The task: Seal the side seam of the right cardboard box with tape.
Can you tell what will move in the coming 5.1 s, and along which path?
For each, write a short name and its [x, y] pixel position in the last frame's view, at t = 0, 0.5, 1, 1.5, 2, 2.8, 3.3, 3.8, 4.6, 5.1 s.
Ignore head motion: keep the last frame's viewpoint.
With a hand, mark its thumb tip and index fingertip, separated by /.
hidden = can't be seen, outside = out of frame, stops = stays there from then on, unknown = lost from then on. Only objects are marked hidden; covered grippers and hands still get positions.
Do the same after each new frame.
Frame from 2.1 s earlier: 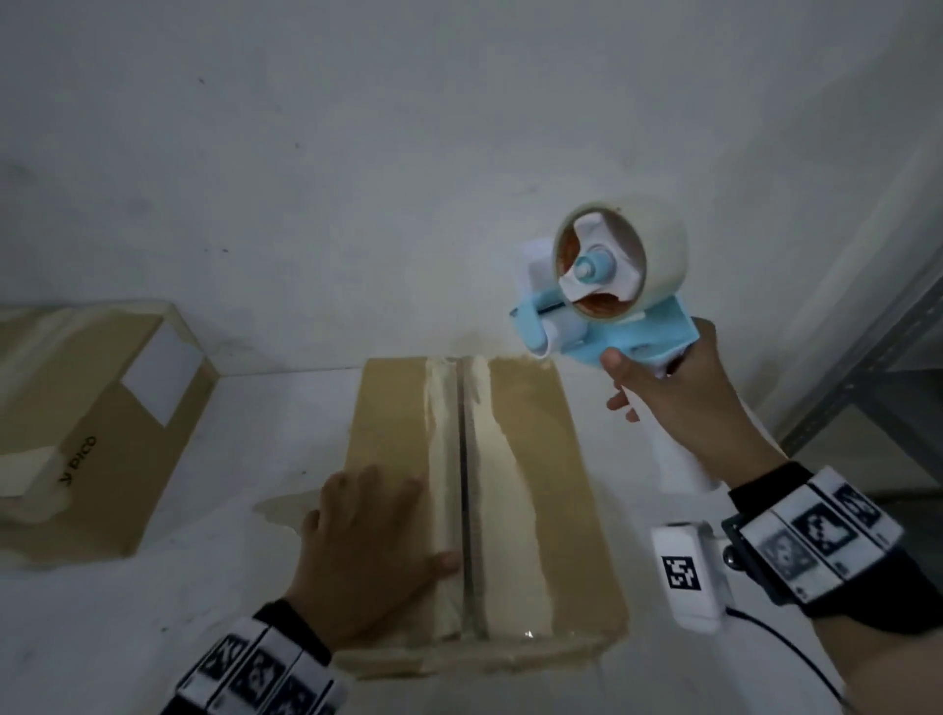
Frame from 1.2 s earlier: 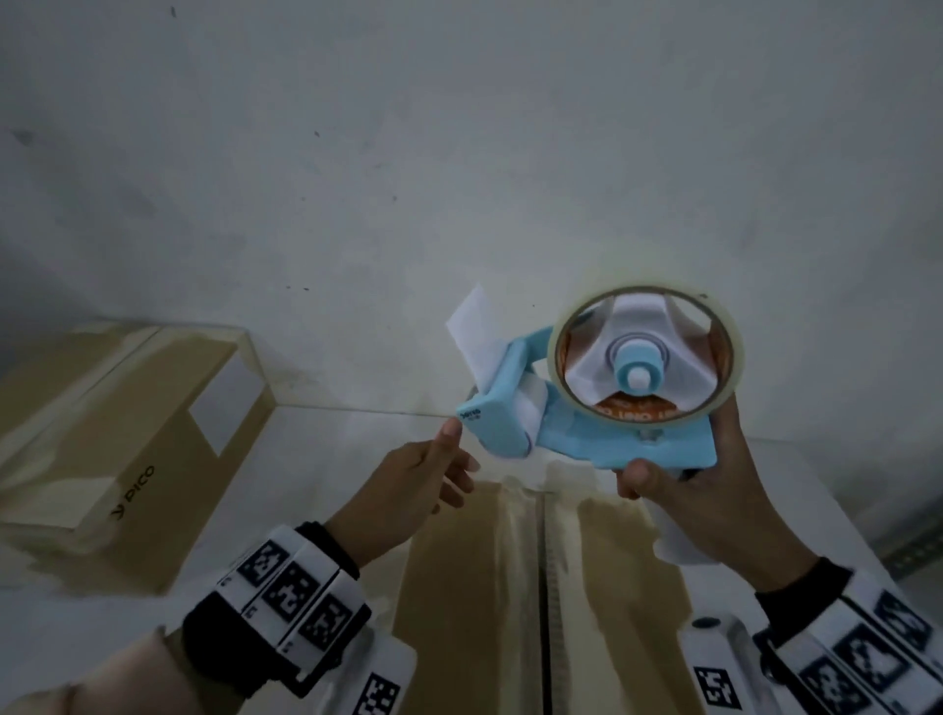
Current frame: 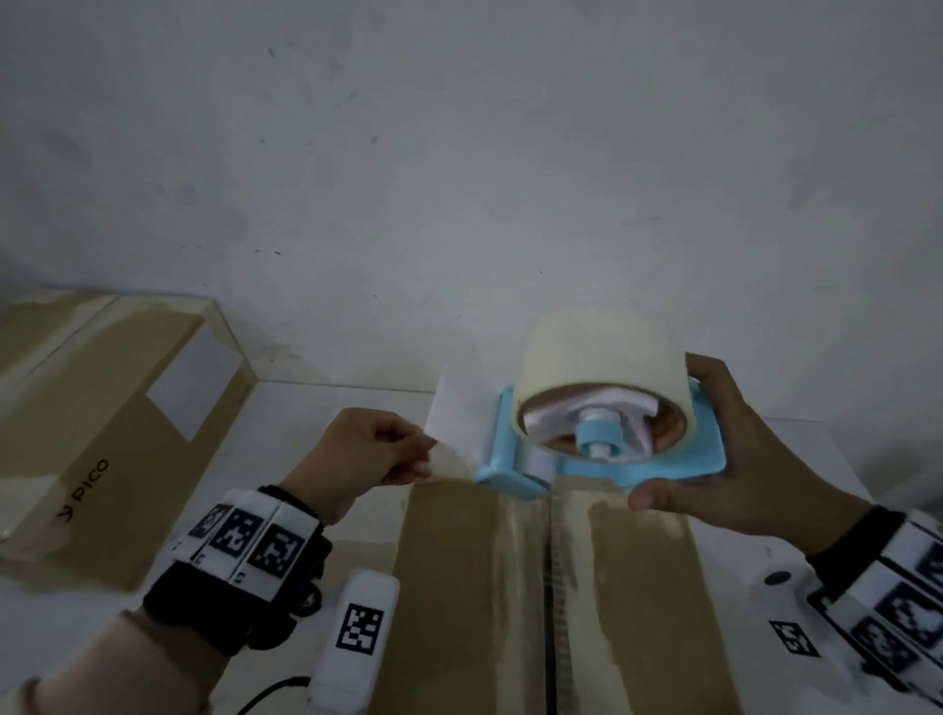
blue and white tape dispenser with tape roll: [597, 420] [531, 420] [519, 433] [528, 429] [522, 428] [520, 434] [518, 432] [625, 446] [559, 445] [644, 472]
cardboard box with dark center seam: [554, 616] [554, 616] [554, 616] [554, 616] [554, 616] [554, 616] [523, 646] [517, 641] [431, 638] [423, 674]
left hand: [434, 440]/[437, 447] [409, 451]/[405, 452] [403, 462]/[399, 462] [407, 480]/[410, 483] [419, 490]/[401, 484] [439, 491]/[407, 521] [451, 521]/[439, 469] [464, 549]/[449, 461] [471, 539]/[466, 449] [525, 590]/[486, 461]
right hand: [638, 501]/[653, 347] [573, 490]/[577, 363] [564, 495]/[558, 381] [568, 500]/[566, 387] [566, 500]/[564, 371] [563, 500]/[563, 392] [557, 499]/[566, 401] [672, 528]/[672, 416] [595, 512]/[623, 433] [680, 560]/[702, 464]

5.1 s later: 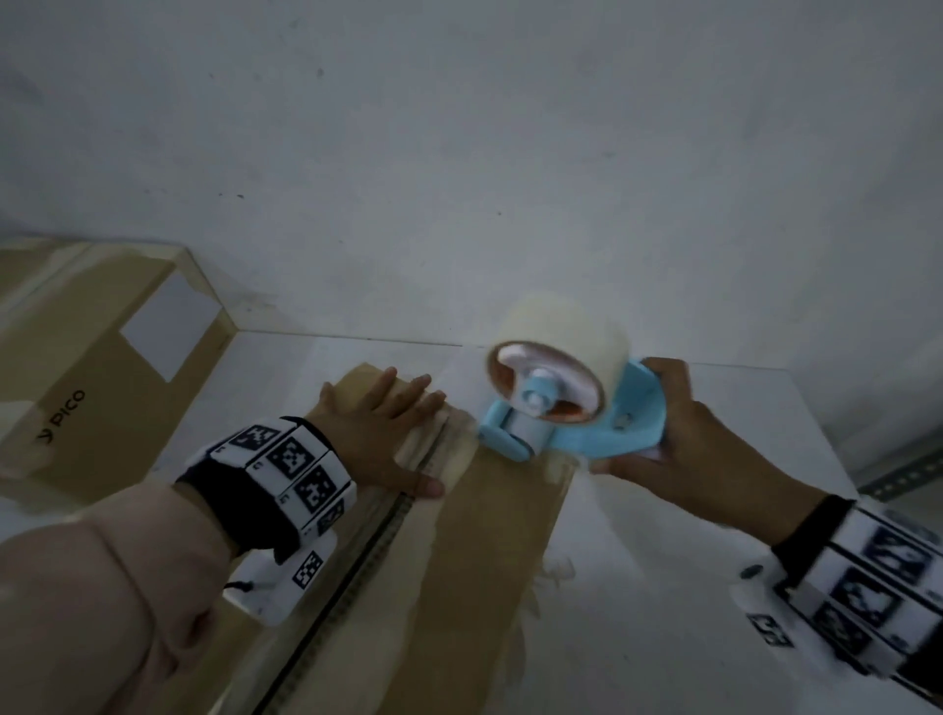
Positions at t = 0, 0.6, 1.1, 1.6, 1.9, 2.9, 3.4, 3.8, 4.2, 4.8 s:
blue and white tape dispenser with tape roll: [563, 388] [609, 409] [717, 476] [697, 499] [749, 531] [641, 517] stops
cardboard box with dark center seam: [361, 568] [386, 567] [409, 568] [411, 577] [411, 577] [376, 584] [387, 580] [433, 583] [441, 596] [441, 596]
left hand: [456, 498]/[438, 393] [542, 551]/[520, 430] [536, 555]/[513, 423] [536, 556]/[517, 424] [535, 557]/[514, 423] [542, 543]/[527, 423] [423, 457]/[407, 374] [445, 438]/[446, 396] [443, 416]/[416, 435] [383, 424]/[373, 426]
right hand: [587, 463]/[616, 378] [625, 489]/[668, 410] [724, 558]/[764, 462] [713, 562]/[749, 493] [747, 595]/[794, 510] [528, 483]/[596, 429] [534, 463]/[554, 443] [492, 427]/[491, 384] [472, 441]/[471, 435] [521, 457]/[542, 437]

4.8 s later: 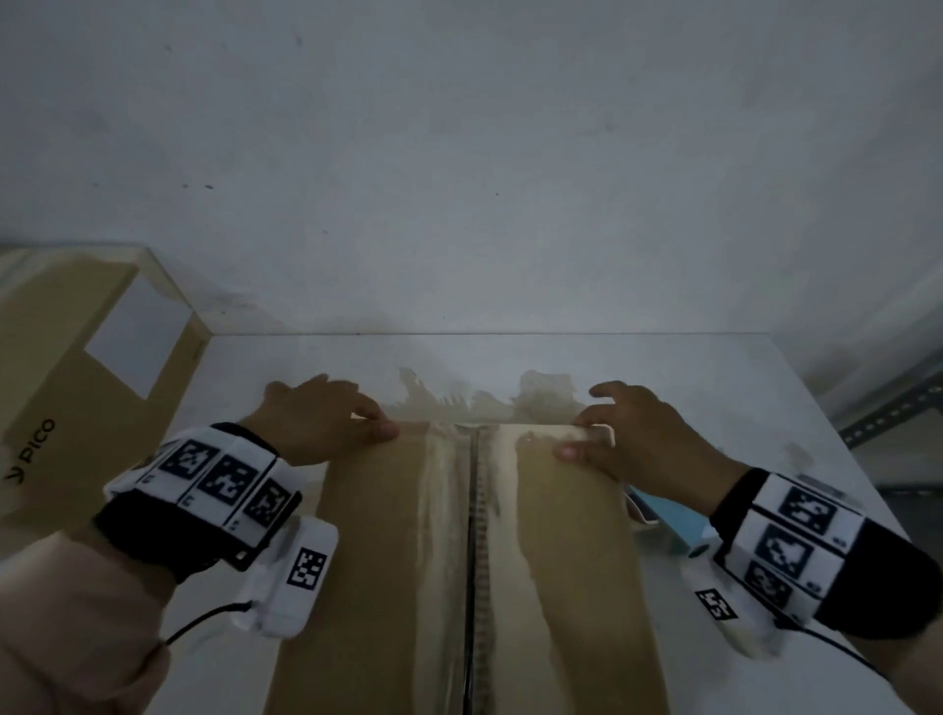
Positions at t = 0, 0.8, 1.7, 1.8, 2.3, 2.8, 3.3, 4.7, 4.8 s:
cardboard box with dark center seam: [474, 587] [474, 587] [474, 587] [474, 587] [442, 581] [437, 576] [434, 533] [233, 441] [217, 431]
left hand: [404, 425]/[388, 427] [396, 429]/[418, 372] [388, 437]/[395, 381] [395, 444]/[400, 390] [446, 469]/[430, 393] [480, 464]/[460, 396] [483, 625]/[440, 504] [254, 486]/[251, 394] [235, 467]/[239, 384]
right hand: [551, 445]/[564, 422] [551, 448]/[539, 398] [568, 451]/[555, 399] [546, 501]/[539, 429] [503, 523]/[516, 414] [496, 506]/[510, 406] [483, 405]/[503, 369] [297, 524]/[336, 412] [269, 502]/[316, 401]

